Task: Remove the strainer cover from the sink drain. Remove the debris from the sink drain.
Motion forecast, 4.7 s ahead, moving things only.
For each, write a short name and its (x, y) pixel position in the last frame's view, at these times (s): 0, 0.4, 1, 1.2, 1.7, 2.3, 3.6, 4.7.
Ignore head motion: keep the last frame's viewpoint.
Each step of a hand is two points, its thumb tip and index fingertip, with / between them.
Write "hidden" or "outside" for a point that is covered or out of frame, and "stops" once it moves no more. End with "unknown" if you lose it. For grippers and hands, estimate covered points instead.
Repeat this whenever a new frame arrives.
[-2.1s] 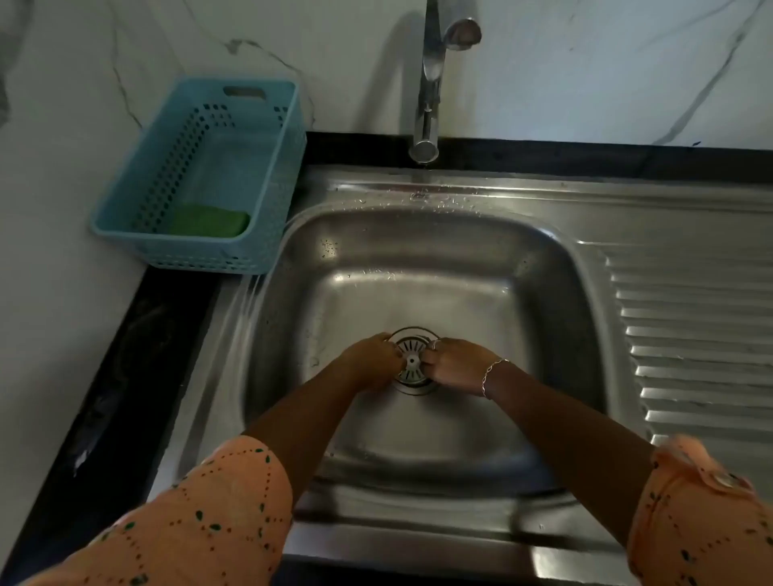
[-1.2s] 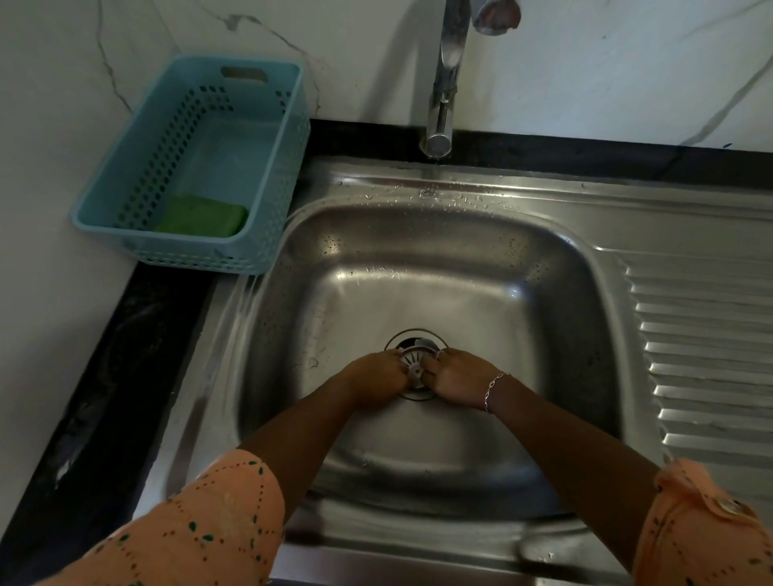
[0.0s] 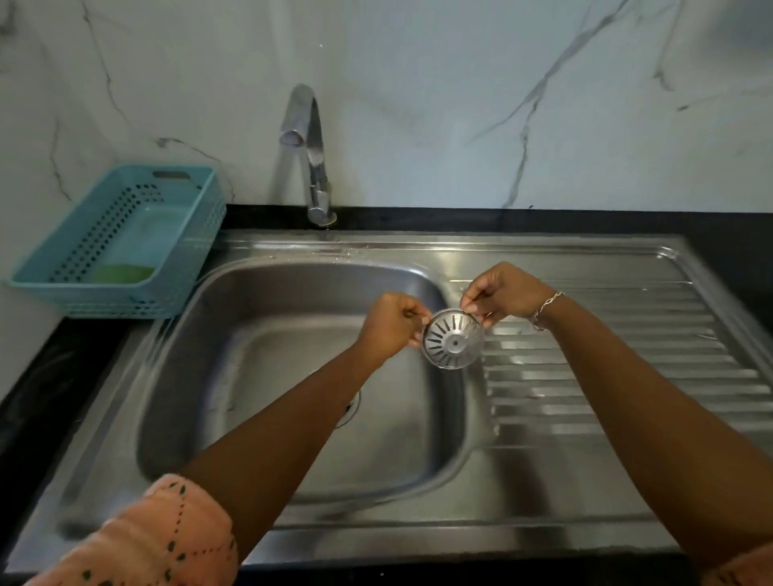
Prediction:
round steel strainer cover: (453, 340) (530, 346) (532, 347) (532, 348) (528, 348) stops
left hand: (424, 321)/(429, 321) (490, 333)/(500, 336) (490, 326)/(498, 332) (489, 329)/(498, 334) (437, 339)/(428, 301) (330, 366)/(311, 317) (317, 401)/(315, 396) (312, 392)/(307, 389)
right hand: (477, 312)/(470, 310) (536, 317)/(529, 318) (548, 320)/(530, 325) (544, 315)/(529, 322) (477, 301)/(466, 278) (351, 335)/(351, 295) (340, 397)/(347, 389) (349, 381)/(354, 383)

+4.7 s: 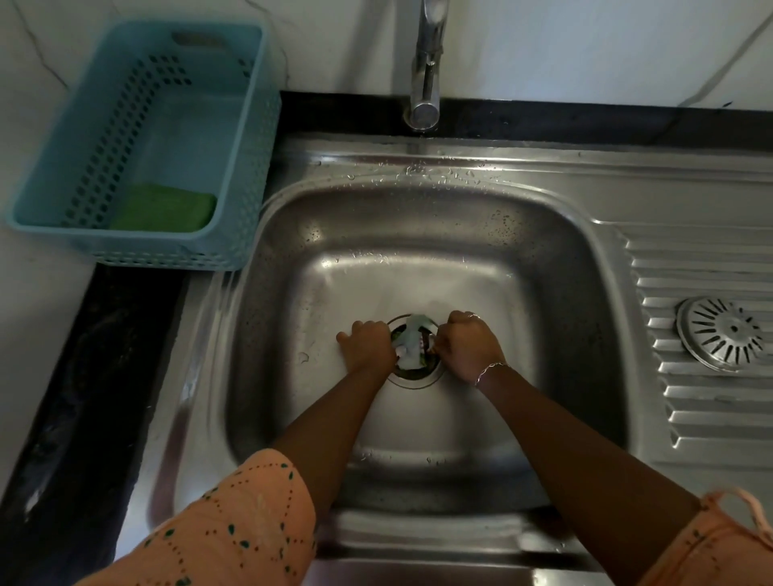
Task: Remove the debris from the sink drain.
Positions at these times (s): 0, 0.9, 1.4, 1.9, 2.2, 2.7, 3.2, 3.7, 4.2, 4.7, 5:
large pale torn wrapper: (412, 343) (404, 327) (359, 404) (219, 557) outside outside outside outside outside stops
small orange and white wrapper scrap: (431, 343) (447, 306) (397, 351) (263, 481) outside outside outside outside outside stops
left hand: (390, 343)/(383, 338) (379, 347)/(367, 334) (326, 463)/(304, 447) outside outside outside outside outside outside outside outside
right hand: (441, 338)/(442, 338) (461, 333)/(464, 335) (433, 437)/(437, 431) outside outside outside outside outside outside outside outside

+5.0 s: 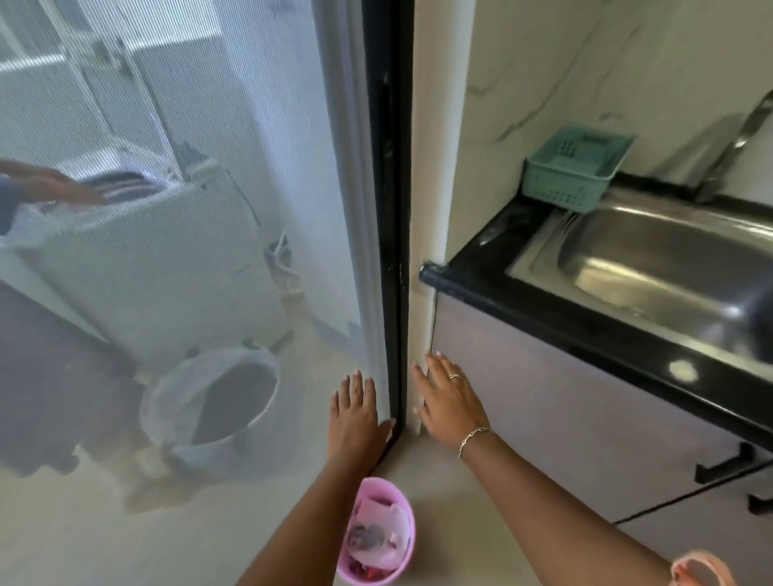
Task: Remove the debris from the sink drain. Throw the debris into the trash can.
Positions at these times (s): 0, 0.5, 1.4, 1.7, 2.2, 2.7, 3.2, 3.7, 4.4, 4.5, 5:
silver foil scrap: (626, 327) (626, 327) (626, 327) (626, 327) (626, 327) (626, 327) (626, 327) (629, 330) (636, 324) (640, 321) (667, 292)
green wrapper scrap: (639, 337) (639, 337) (639, 337) (639, 337) (639, 337) (639, 337) (639, 337) (639, 337) (647, 331) (653, 328) (696, 301)
left hand: (391, 409)/(366, 368) (479, 335)/(461, 287) (649, 285)/(624, 258) (640, 285)/(633, 269) (633, 296)/(637, 292) (629, 307)/(630, 311) (624, 314)/(621, 318) (631, 316)/(625, 321) (629, 312)/(627, 315) (632, 309)/(631, 312) (653, 285)/(655, 285)
right hand: (413, 398)/(413, 354) (494, 333)/(505, 288) (714, 305)/(711, 304) (710, 310)/(698, 307) (688, 314)/(674, 312) (662, 324)/(652, 326) (646, 320)/(641, 325) (649, 325)/(646, 328) (663, 327)/(661, 329) (669, 325)/(667, 326) (715, 303)/(709, 302)

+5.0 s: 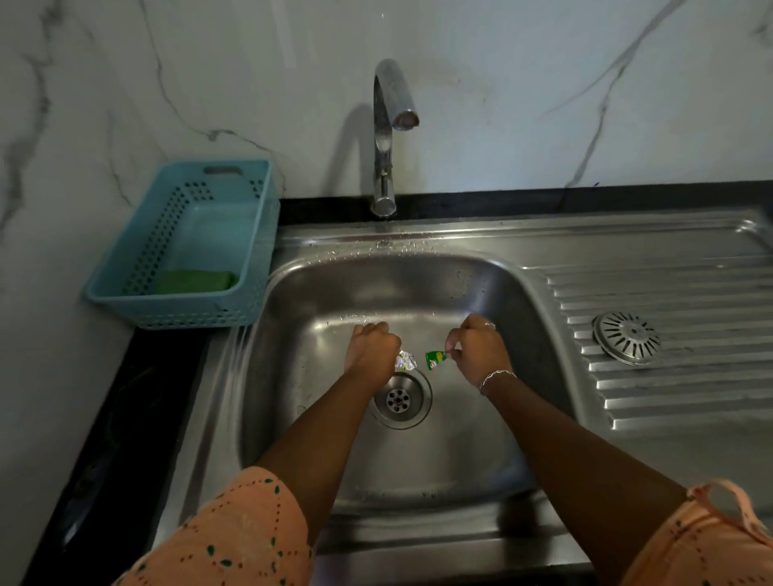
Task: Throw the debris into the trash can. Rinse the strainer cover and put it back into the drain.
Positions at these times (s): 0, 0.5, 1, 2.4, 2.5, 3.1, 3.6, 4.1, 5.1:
silver foil scrap: (405, 361) (408, 367) (359, 488) outside outside outside outside hidden hidden
green wrapper scrap: (435, 359) (442, 350) (413, 490) outside outside outside outside outside hidden
left hand: (388, 354)/(391, 348) (385, 357)/(386, 347) (316, 477)/(319, 462) outside outside outside outside outside outside
right hand: (451, 352)/(446, 350) (463, 336)/(457, 340) (430, 442)/(424, 446) outside outside outside outside outside outside/(262, 570)

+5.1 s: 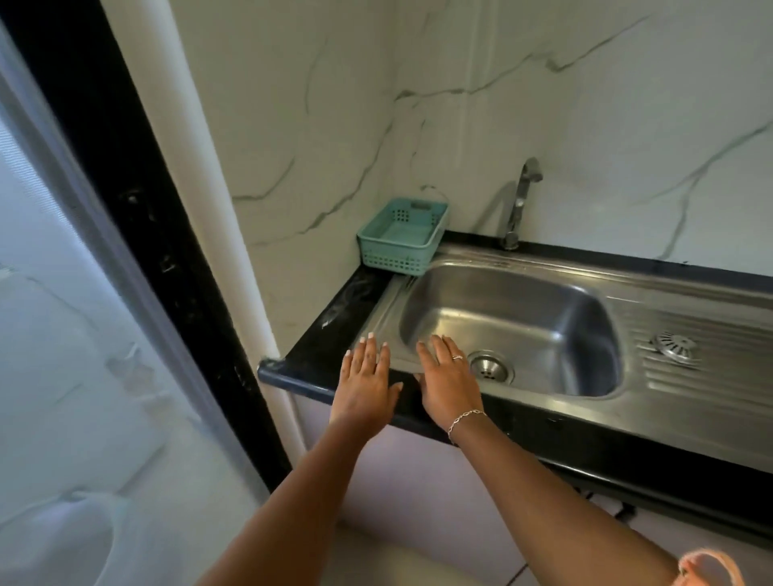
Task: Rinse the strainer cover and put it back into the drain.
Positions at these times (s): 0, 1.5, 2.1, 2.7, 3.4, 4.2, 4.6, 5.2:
round steel strainer cover: (676, 348) (676, 348) (676, 348) (675, 347) (607, 316) (464, 313) (454, 313) (492, 301)
left hand: (403, 373)/(387, 332) (534, 314)/(526, 297) (621, 283)/(628, 319) (641, 286)/(643, 327) (583, 288)/(585, 291) (451, 301)/(462, 296) (445, 301)/(454, 295) (486, 286)/(492, 283)
right hand: (423, 369)/(423, 334) (541, 311)/(545, 298) (714, 330)/(712, 324) (722, 346)/(708, 337) (624, 303)/(630, 289) (518, 229)/(519, 224) (513, 225)/(512, 224) (521, 245)/(511, 246)

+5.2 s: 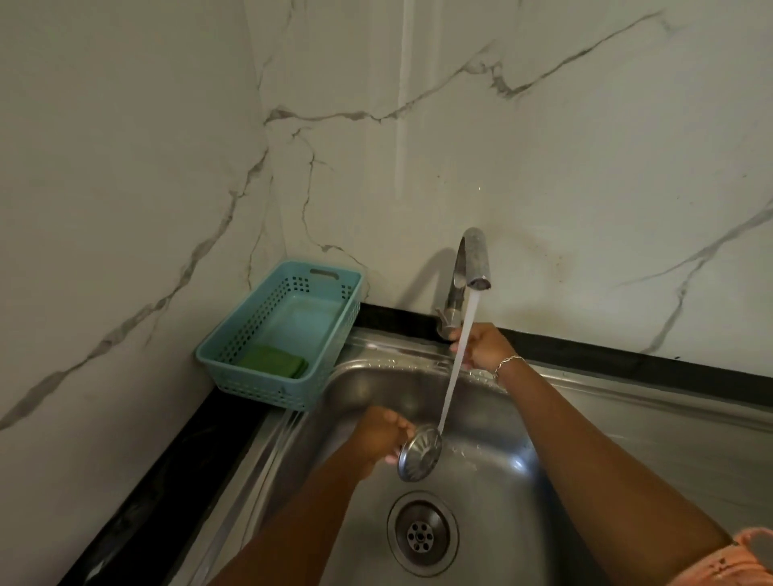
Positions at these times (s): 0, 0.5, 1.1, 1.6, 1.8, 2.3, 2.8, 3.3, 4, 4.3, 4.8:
round steel strainer cover: (420, 453) (460, 421) (445, 417) (433, 425) (440, 420) (446, 416) (433, 412) (458, 412) (445, 419) (435, 413) (447, 417)
left hand: (411, 430)/(418, 434) (454, 401)/(454, 403) (423, 405)/(431, 405) (427, 409)/(431, 410) (437, 409)/(438, 413) (433, 479)/(444, 466) (423, 481)/(441, 453) (447, 417)/(453, 411) (419, 413)/(427, 410) (417, 397)/(427, 404) (438, 445)/(447, 431)
right hand: (463, 351)/(449, 352) (518, 418)/(504, 421) (466, 404)/(459, 398) (450, 405)/(441, 399) (451, 402)/(452, 403) (464, 431)/(465, 416) (455, 420)/(454, 408) (465, 402)/(469, 406) (458, 403)/(461, 398) (455, 401)/(456, 399) (470, 424)/(474, 415)

